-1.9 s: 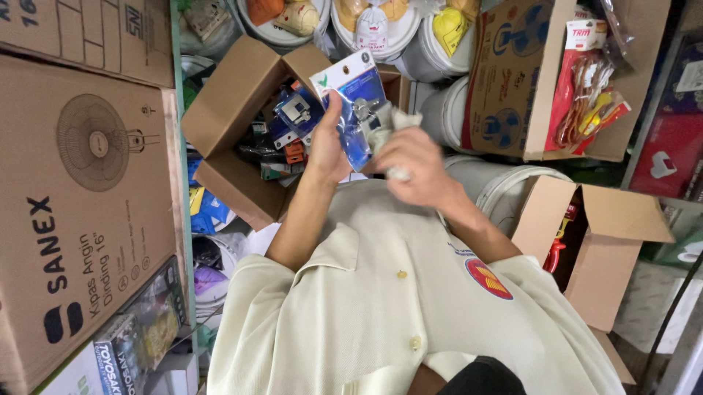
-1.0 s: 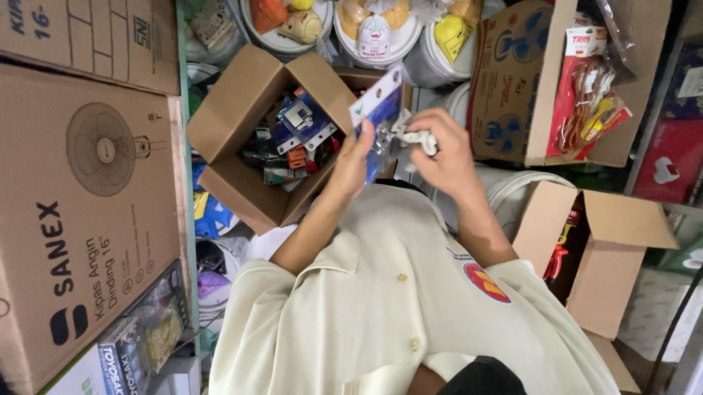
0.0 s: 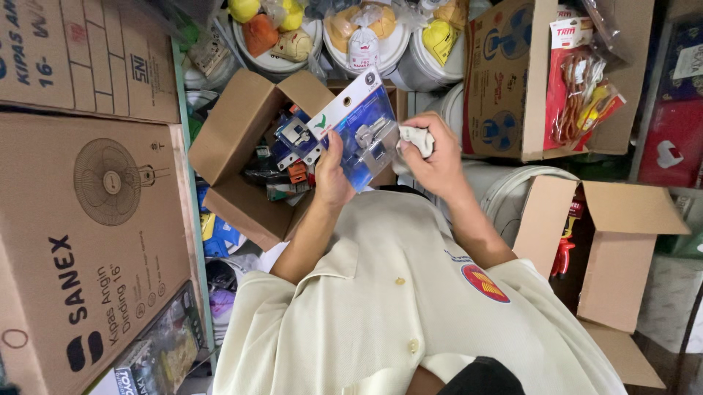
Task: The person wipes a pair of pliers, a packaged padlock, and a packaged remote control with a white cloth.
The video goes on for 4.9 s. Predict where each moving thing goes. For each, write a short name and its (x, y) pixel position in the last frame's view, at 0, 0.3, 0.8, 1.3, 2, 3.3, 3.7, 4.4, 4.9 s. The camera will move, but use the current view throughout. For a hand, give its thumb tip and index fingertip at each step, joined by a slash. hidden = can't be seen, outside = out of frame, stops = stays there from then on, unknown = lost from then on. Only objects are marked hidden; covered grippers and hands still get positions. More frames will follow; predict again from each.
white cloth: (415, 139) (423, 135) (382, 155) (391, 169) (417, 124) (425, 133) (409, 179) (435, 123) (410, 83)
padlock in blue blister pack: (360, 129) (367, 132) (358, 108) (348, 109) (340, 99) (338, 96) (379, 119) (360, 111) (382, 129)
left hand: (332, 132)/(352, 111) (337, 133)/(360, 114) (331, 110)/(360, 93) (316, 111)/(344, 92) (291, 99)/(327, 71) (294, 104)/(328, 75) (342, 103)/(368, 92) (322, 123)/(376, 88) (336, 121)/(389, 109)
right hand: (410, 143)/(412, 128) (417, 141)/(421, 126) (384, 175)/(378, 159) (392, 176)/(385, 162) (418, 135)/(416, 116) (425, 148)/(433, 130) (409, 156)/(399, 134) (432, 128)/(451, 98) (399, 99)/(402, 79)

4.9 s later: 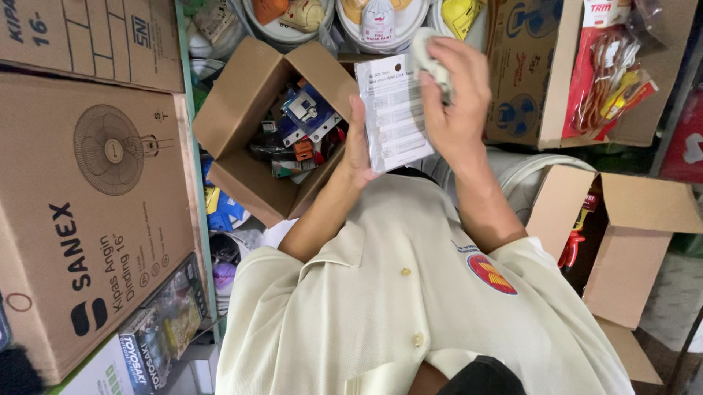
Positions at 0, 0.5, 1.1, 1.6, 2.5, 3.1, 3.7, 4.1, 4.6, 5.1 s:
white cloth: (431, 60) (403, 113) (426, 157) (466, 161) (680, 36) outside hidden hidden hidden hidden
padlock in blue blister pack: (395, 110) (390, 97) (389, 79) (531, 71) hidden hidden hidden hidden hidden hidden
left hand: (348, 99)/(405, 88) (336, 86)/(414, 71) (356, 66)/(408, 47) (472, 121)/(460, 53) outside unknown
right hand: (417, 78)/(422, 55) (408, 146)/(402, 133) (410, 158)/(428, 114) (525, 143)/(518, 104) outside unknown

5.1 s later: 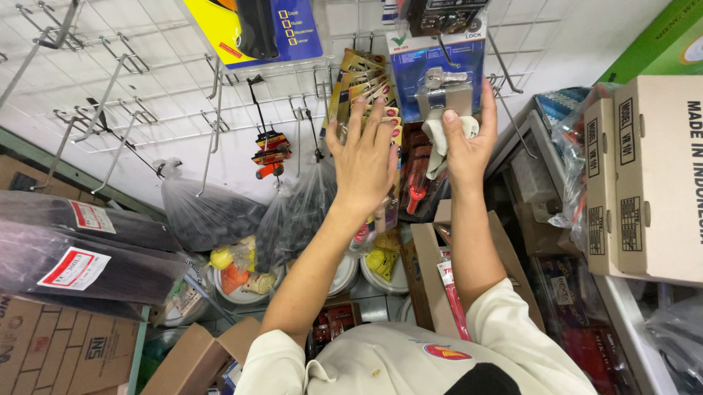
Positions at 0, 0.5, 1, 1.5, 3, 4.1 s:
white cloth: (444, 140) (427, 132) (428, 132) (443, 157) (329, 350) outside
padlock in blue blister pack: (437, 72) (421, 65) (415, 61) (407, 60) hidden hidden
left hand: (393, 149)/(389, 127) (393, 148)/(390, 125) (391, 147)/(386, 124) (403, 164)/(397, 134) (319, 376)/(308, 355) outside
right hand: (447, 112)/(482, 79) (427, 100)/(450, 69) (424, 99)/(439, 70) (457, 145)/(474, 122) (330, 373)/(325, 321) outside

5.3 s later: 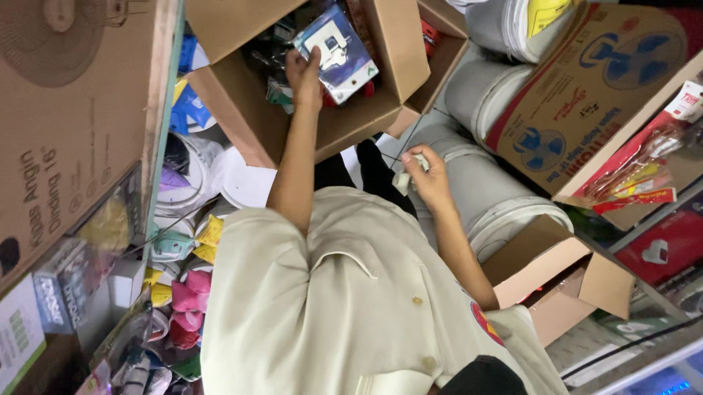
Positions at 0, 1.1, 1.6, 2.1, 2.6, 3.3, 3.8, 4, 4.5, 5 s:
white cloth: (410, 172) (456, 251) (520, 245) (500, 244) (498, 235) (494, 243) (543, 257) (482, 228) (470, 252) (444, 239)
padlock in blue blister pack: (335, 54) (405, 160) (422, 186) (427, 182) (427, 179) (432, 163) (427, 163) (426, 170) (409, 156) (428, 166)
left hand: (317, 45)/(310, 43) (422, 204)/(427, 192) (426, 223)/(425, 194) (437, 215)/(440, 193) (427, 205)/(434, 185) (411, 189)/(429, 167) (377, 181)/(423, 161) (385, 191)/(435, 170) (373, 190)/(450, 173) (354, 176)/(439, 167)
right hand: (404, 158)/(405, 160) (445, 249)/(456, 257) (506, 246)/(526, 248) (491, 251)/(502, 243) (474, 245)/(486, 242) (473, 250)/(489, 245) (521, 252)/(537, 260) (483, 240)/(484, 235) (452, 271)/(457, 272) (442, 274)/(429, 263)

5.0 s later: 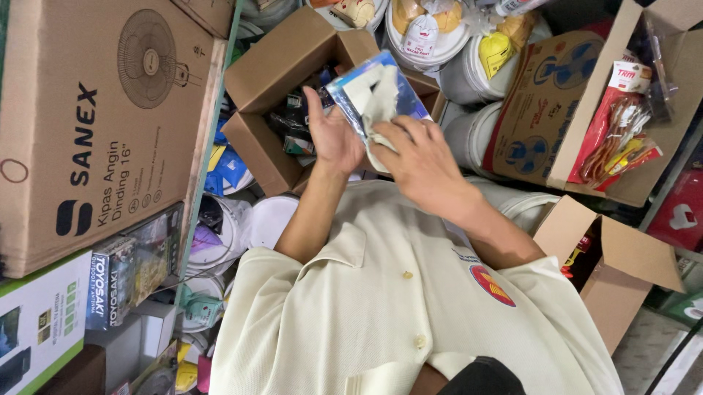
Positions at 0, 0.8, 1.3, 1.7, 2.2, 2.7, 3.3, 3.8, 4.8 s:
white cloth: (381, 118) (419, 146) (438, 160) (504, 88) (388, 120) (425, 151) (431, 171) (492, 101) (531, 161)
padlock in blue blister pack: (376, 99) (422, 157) (424, 111) (417, 111) (402, 97) (414, 98) (424, 93) (409, 99) (464, 120)
left hand: (305, 88)/(372, 76) (390, 114)/(412, 113) (368, 104)/(403, 98) (386, 127)/(404, 94) (366, 97)/(390, 91) (418, 121)/(406, 81) (382, 88)/(420, 81) (377, 93)/(405, 88) (429, 101)/(458, 111)
right hand: (394, 165)/(377, 149) (432, 151)/(434, 122) (435, 129)/(430, 117) (491, 113)/(522, 80) (412, 155)/(401, 137) (412, 156)/(429, 111) (425, 151)/(432, 123) (468, 116)/(500, 84) (530, 149)/(546, 134)

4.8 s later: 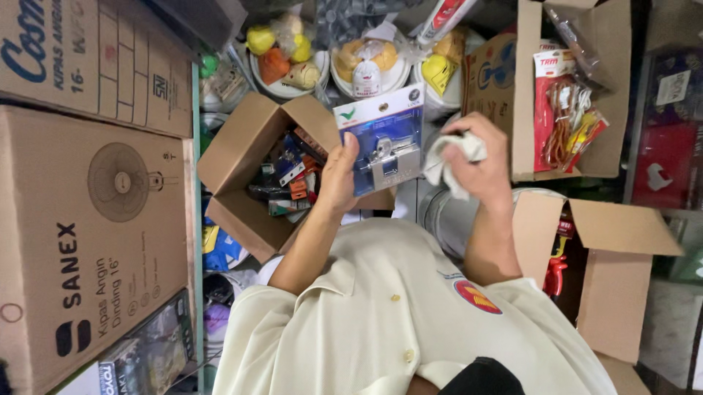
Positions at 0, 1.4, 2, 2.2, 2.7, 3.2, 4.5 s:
white cloth: (450, 159) outside outside outside outside outside outside
padlock in blue blister pack: (383, 140) outside hidden hidden hidden hidden hidden
left hand: (346, 134)/(378, 134) outside unknown
right hand: (443, 149)/(454, 132) outside outside outside unknown

